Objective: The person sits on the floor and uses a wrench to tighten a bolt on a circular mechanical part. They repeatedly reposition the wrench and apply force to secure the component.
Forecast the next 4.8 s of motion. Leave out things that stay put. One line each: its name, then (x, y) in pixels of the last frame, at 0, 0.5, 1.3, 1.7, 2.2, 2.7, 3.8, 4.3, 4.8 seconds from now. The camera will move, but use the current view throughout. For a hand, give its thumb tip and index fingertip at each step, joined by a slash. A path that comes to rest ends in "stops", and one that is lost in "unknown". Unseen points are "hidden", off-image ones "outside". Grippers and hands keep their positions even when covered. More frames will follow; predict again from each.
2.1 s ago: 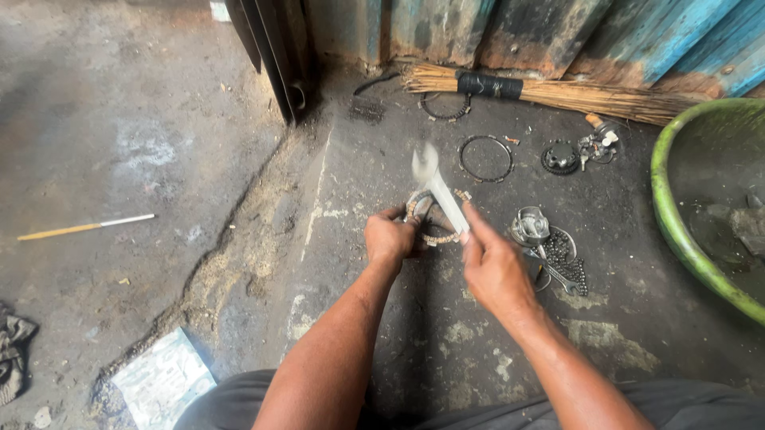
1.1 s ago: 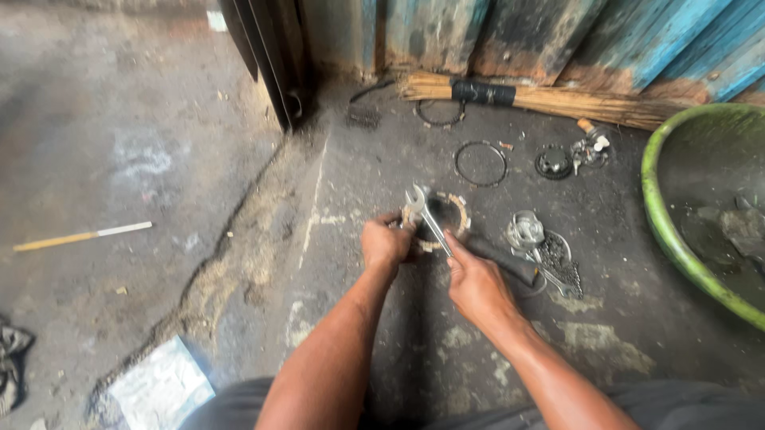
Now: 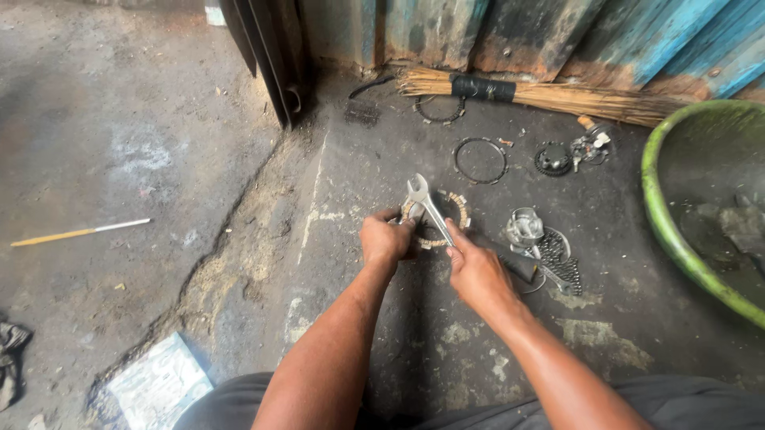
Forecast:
silver open-end wrench: (438, 220) (445, 194) (448, 185) (449, 185) (435, 227) (446, 200) (444, 220) (453, 191) (455, 188)
left hand: (415, 219)/(400, 211) (414, 219)/(401, 212) (414, 219)/(400, 211) (413, 220)/(401, 212) (414, 220)/(403, 212) (412, 221)/(400, 213) (413, 219)/(395, 225) stops
right hand: (452, 254)/(452, 222) (465, 242)/(466, 207) (464, 234)/(468, 194) (462, 227)/(464, 189) (458, 261)/(453, 233) (462, 243)/(464, 211) (459, 247)/(462, 225) (467, 241)/(474, 201) (467, 240)/(476, 202)

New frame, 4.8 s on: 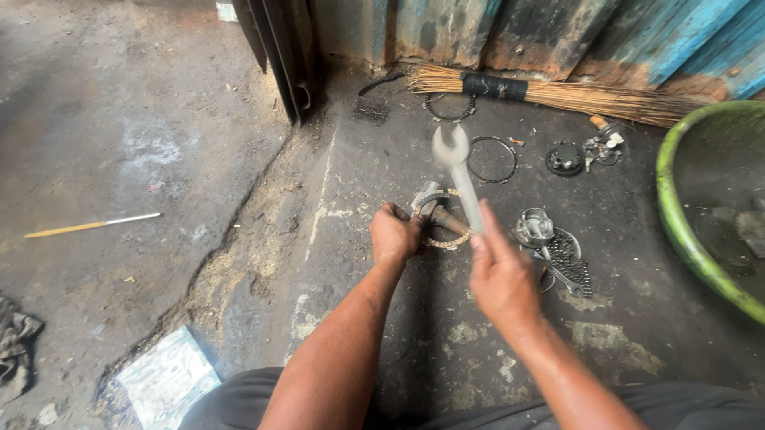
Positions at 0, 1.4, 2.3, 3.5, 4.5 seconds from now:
silver open-end wrench: (464, 186) (460, 192) (443, 215) (451, 213) (449, 211)
right hand: (475, 239)/(485, 202) (473, 241)/(483, 204) (461, 254)/(463, 215) (469, 244)/(467, 208) (467, 254)/(471, 211)

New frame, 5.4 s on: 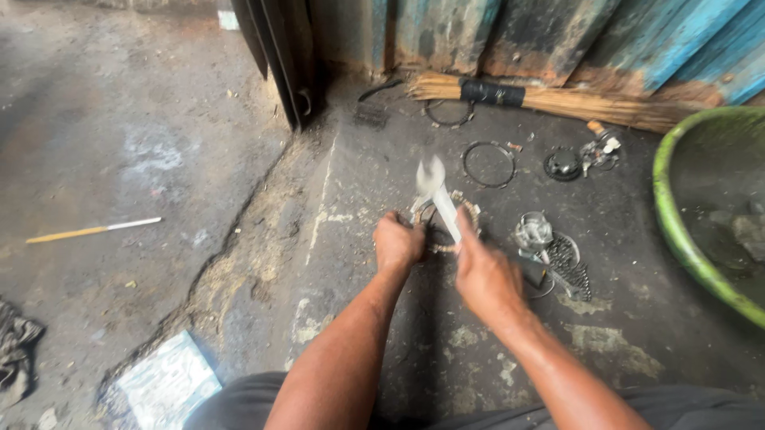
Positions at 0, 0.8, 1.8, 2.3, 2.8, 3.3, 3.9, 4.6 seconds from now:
silver open-end wrench: (448, 211) (457, 189) (456, 216) (458, 191) (463, 188) (446, 227) (453, 215) (458, 197)
left hand: (420, 225)/(404, 224) (421, 226)/(407, 232) (424, 229)/(402, 215) (423, 227)/(406, 217) (422, 226)/(405, 219) (424, 222)/(407, 210) stops
right hand: (462, 251)/(468, 210) (468, 240)/(476, 197) (471, 249)/(471, 220) (473, 240)/(481, 205) (471, 237)/(486, 196) (459, 262)/(462, 230) (474, 256)/(472, 228) (473, 244)/(477, 204)

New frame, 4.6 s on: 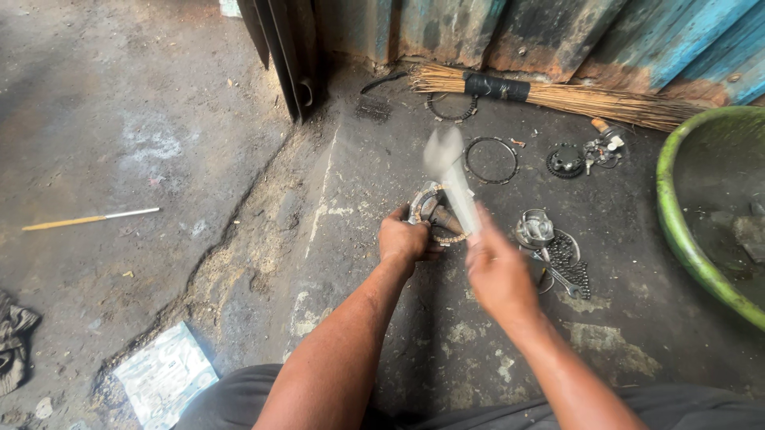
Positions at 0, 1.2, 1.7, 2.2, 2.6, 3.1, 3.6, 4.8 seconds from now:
silver open-end wrench: (459, 192) (442, 220) (453, 200) (453, 186) (450, 200) (446, 216) (447, 191) (444, 229)
right hand: (473, 240)/(478, 200) (453, 250)/(451, 215) (470, 248)/(472, 212) (468, 242)/(474, 205) (469, 243)/(467, 213) (469, 252)/(466, 224) (466, 239)/(467, 205) (460, 257)/(458, 226)

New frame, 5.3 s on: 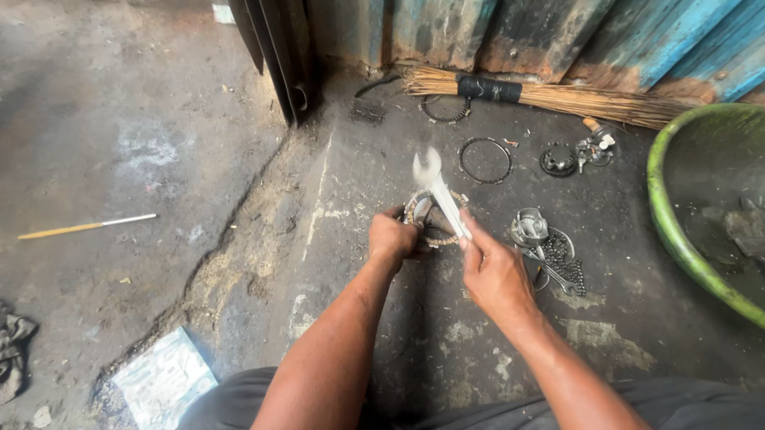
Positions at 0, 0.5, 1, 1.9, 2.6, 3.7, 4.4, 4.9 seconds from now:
silver open-end wrench: (447, 203) (444, 215) (443, 223) (441, 228) (443, 216) (444, 200) (454, 178) (439, 225)
right hand: (464, 246)/(463, 210) (465, 250)/(462, 219) (457, 253)/(456, 224) (459, 256)/(459, 229) (461, 249)/(455, 235) (460, 240)/(465, 210) (467, 229)/(476, 193) (459, 254)/(454, 224)

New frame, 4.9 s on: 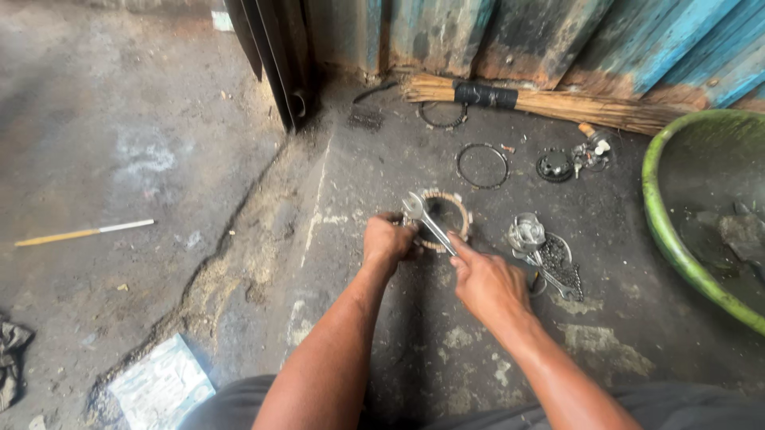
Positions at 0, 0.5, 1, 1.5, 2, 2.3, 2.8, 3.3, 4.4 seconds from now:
silver open-end wrench: (436, 231) (447, 194) (438, 231) (442, 218) (462, 183) (448, 203) (464, 184) (440, 224) (449, 201)
right hand: (457, 259)/(452, 229) (462, 232)/(462, 200) (455, 258)/(453, 229) (463, 254)/(465, 219) (472, 238)/(482, 201) (466, 247)/(468, 213) (475, 236)/(484, 201) (454, 251)/(451, 221) (467, 244)/(471, 209)

